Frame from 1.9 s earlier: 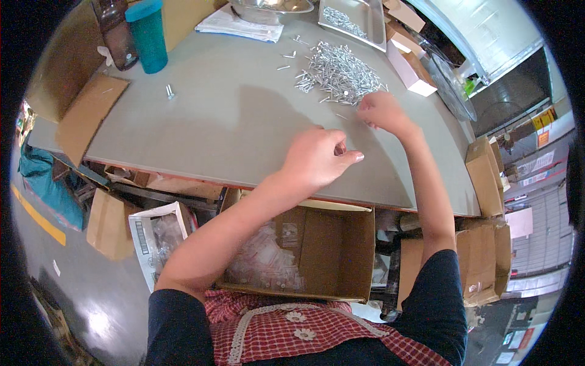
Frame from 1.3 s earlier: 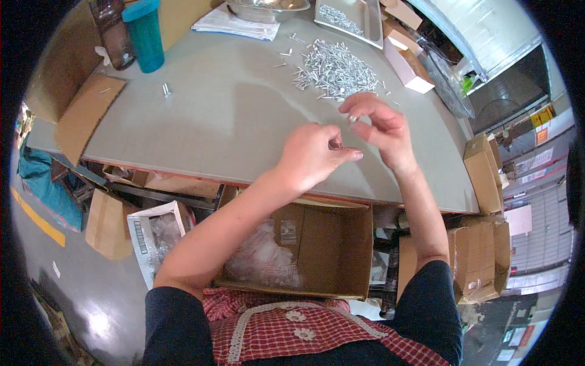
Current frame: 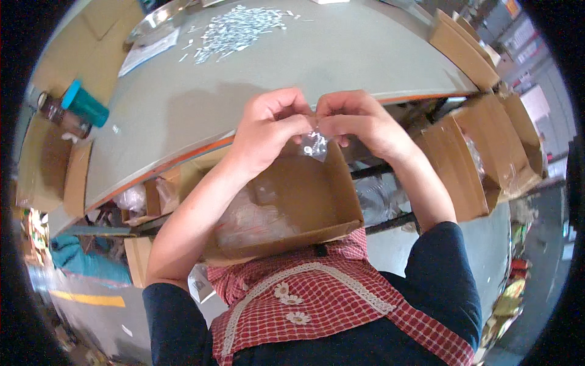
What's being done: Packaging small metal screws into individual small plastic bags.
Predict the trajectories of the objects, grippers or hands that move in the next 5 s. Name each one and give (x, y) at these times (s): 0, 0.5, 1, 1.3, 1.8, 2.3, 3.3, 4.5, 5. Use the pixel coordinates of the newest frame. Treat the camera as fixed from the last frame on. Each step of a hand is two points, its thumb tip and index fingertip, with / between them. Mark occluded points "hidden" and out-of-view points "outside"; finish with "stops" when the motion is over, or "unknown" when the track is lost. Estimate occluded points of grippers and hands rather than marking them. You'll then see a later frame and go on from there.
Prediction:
small clear zip bag: (314, 143) (354, 145) (476, 131) hidden hidden hidden hidden hidden hidden
small clear zip bag: hidden hidden hidden hidden (295, 172) (283, 160) (282, 162) (274, 160) (282, 167)
left hand: (311, 120)/(308, 122) (348, 125)/(347, 132) (250, 184)/(246, 172) (251, 183)/(247, 178) (286, 150)/(292, 176) (271, 164)/(271, 161) (280, 172)/(271, 170) (271, 159)/(269, 160) (276, 169)/(271, 166)
right hand: (320, 123)/(322, 129) (356, 156)/(354, 153) (469, 146)/(465, 135) (401, 146)/(396, 139) (304, 166)/(303, 153) (294, 169)/(289, 161) (284, 181)/(295, 177) (284, 170)/(284, 156) (292, 168)/(293, 160)

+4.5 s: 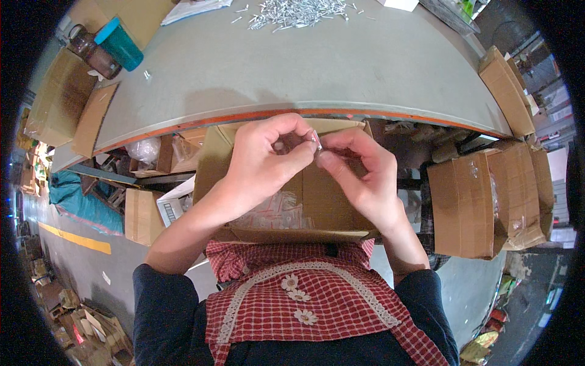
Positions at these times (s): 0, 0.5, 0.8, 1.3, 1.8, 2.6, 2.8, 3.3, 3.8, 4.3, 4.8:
small clear zip bag: (316, 146) (321, 155) (324, 160) (336, 108) (340, 82) (298, 44) (302, 42) (301, 39) (307, 43) (309, 42) (300, 39)
few small silver screws: hidden hidden hidden hidden hidden hidden (316, 19) (312, 18) (305, 24) (298, 30) (294, 30)
left hand: (313, 145)/(310, 146) (315, 157)/(310, 152) (320, 166)/(310, 162) (328, 125)/(335, 89) (342, 83)/(340, 85) (319, 47)/(298, 53) (324, 47)/(304, 50) (326, 48)/(309, 49) (323, 52)/(318, 44) (325, 49)/(324, 38) (325, 50)/(317, 50)
right hand: (323, 159)/(327, 145) (331, 160)/(334, 152) (328, 172)/(333, 164) (344, 110)/(349, 102) (348, 93)/(346, 81) (308, 17)/(311, 11) (318, 23)/(316, 17) (319, 18)/(312, 11) (314, 34)/(290, 19) (310, 26)/(296, 20) (305, 31)/(306, 24)

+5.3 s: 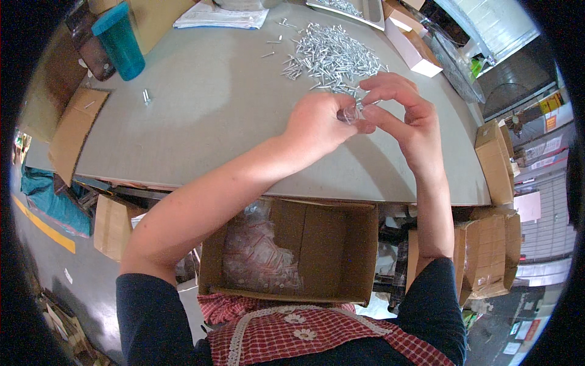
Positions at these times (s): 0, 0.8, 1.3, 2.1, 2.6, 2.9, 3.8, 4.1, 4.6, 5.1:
small clear zip bag: (350, 113) (395, 151) (406, 182) (368, 233) (378, 235) (402, 239) hidden hidden hidden hidden
small clear zip bag: hidden hidden hidden hidden hidden hidden hidden (310, 239) (318, 239) (329, 241)
few small silver screws: (357, 110) (392, 165) (382, 196) (364, 240) (369, 244) (392, 247) hidden hidden hidden hidden
left hand: (369, 130)/(352, 121) (372, 175)/(380, 138) (388, 192)/(396, 161) (379, 213)/(377, 213) (379, 213)/(372, 218) (359, 231)/(348, 227) (287, 245)/(287, 240) (303, 238)/(311, 222) (309, 252)/(311, 234) (317, 240)/(321, 234)
right hand: (369, 115)/(369, 105) (406, 140)/(408, 131) (415, 188)/(417, 181) (387, 224)/(381, 220) (386, 247)/(376, 235) (400, 249)/(398, 240) (384, 235)/(381, 222) (351, 244)/(358, 219) (340, 244)/(341, 236) (341, 243)/(347, 229)

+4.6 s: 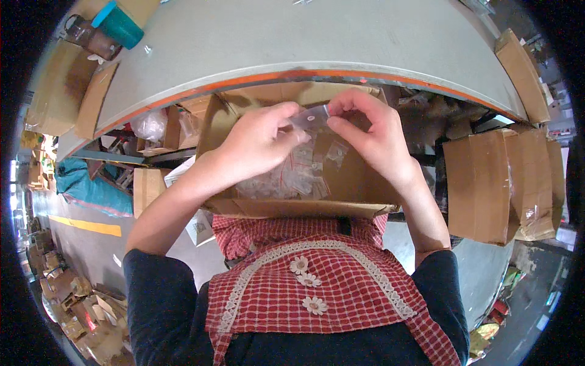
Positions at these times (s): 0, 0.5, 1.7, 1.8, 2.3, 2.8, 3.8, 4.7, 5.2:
small clear zip bag: (310, 119) (321, 117) (330, 135) (332, 130) (335, 123) (330, 120) (310, 36) (329, 50) (314, 42)
left hand: (302, 135)/(306, 120) (306, 117)/(310, 110) (335, 111)/(329, 118) (336, 111)/(334, 118) (351, 107)/(341, 116) (337, 132)/(319, 118) (319, 31)/(305, 34) (328, 34)/(307, 41) (323, 32)/(303, 40)
right hand: (335, 121)/(334, 111) (334, 119)/(336, 99) (339, 136)/(339, 104) (341, 131)/(343, 99) (344, 134)/(337, 99) (362, 119)/(358, 80) (331, 6)/outside outside outside

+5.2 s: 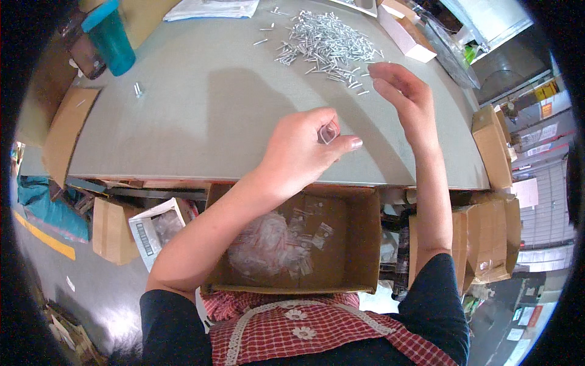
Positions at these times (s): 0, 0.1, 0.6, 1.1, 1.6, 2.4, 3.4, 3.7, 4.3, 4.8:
small clear zip bag: (327, 134) (328, 135) (331, 139) (328, 135) (363, 130) (365, 198) (478, 248) hidden hidden hidden
small clear zip bag: hidden hidden hidden hidden hidden hidden hidden (343, 226) (350, 225) (340, 240)
few small silver screws: hidden hidden (376, 97) (336, 131) hidden hidden hidden hidden hidden hidden
left hand: (353, 143)/(330, 146) (353, 143)/(329, 146) (356, 149)/(330, 148) (355, 151)/(335, 143) (353, 150)/(354, 128) (392, 192)/(384, 191) (307, 228)/(313, 210) (346, 228)/(340, 219) (357, 246)/(355, 224) (334, 238)/(330, 237)
right hand: (380, 81)/(374, 71) (377, 85)/(371, 74) (372, 103)/(378, 100) (348, 135)/(347, 120) (391, 121)/(382, 117) (403, 207)/(400, 189) (449, 240)/(452, 235) (396, 232)/(403, 215) (368, 231)/(368, 226) (356, 235)/(359, 221)

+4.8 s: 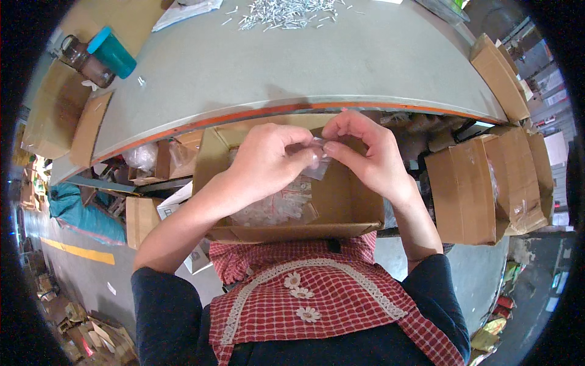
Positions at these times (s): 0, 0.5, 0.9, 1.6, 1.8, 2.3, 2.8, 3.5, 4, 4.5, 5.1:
small clear zip bag: (316, 158) (314, 170) (328, 157) (332, 119) (338, 118) (308, 49) (308, 56) (306, 54) (306, 47) (309, 51) (327, 70)
few small silver screws: hidden hidden hidden hidden hidden hidden hidden (325, 26) (320, 36) (324, 53) (328, 76)
left hand: (312, 159)/(309, 160) (311, 161)/(311, 155) (326, 162)/(316, 159) (320, 135)/(322, 111) (330, 127)/(342, 92) (313, 59)/(305, 48) (316, 58)/(309, 52) (316, 57)/(308, 51) (318, 57)/(309, 49) (321, 58)/(311, 48) (321, 53)/(324, 58)
right hand: (330, 148)/(329, 133) (327, 169)/(335, 169) (325, 169)/(340, 170) (341, 120)/(352, 112) (345, 110)/(353, 92) (343, 25)/(341, 18) (340, 19)/(347, 20) (332, 24)/(330, 18) (325, 41)/(321, 35) (323, 31)/(317, 23) (339, 56)/(337, 55)

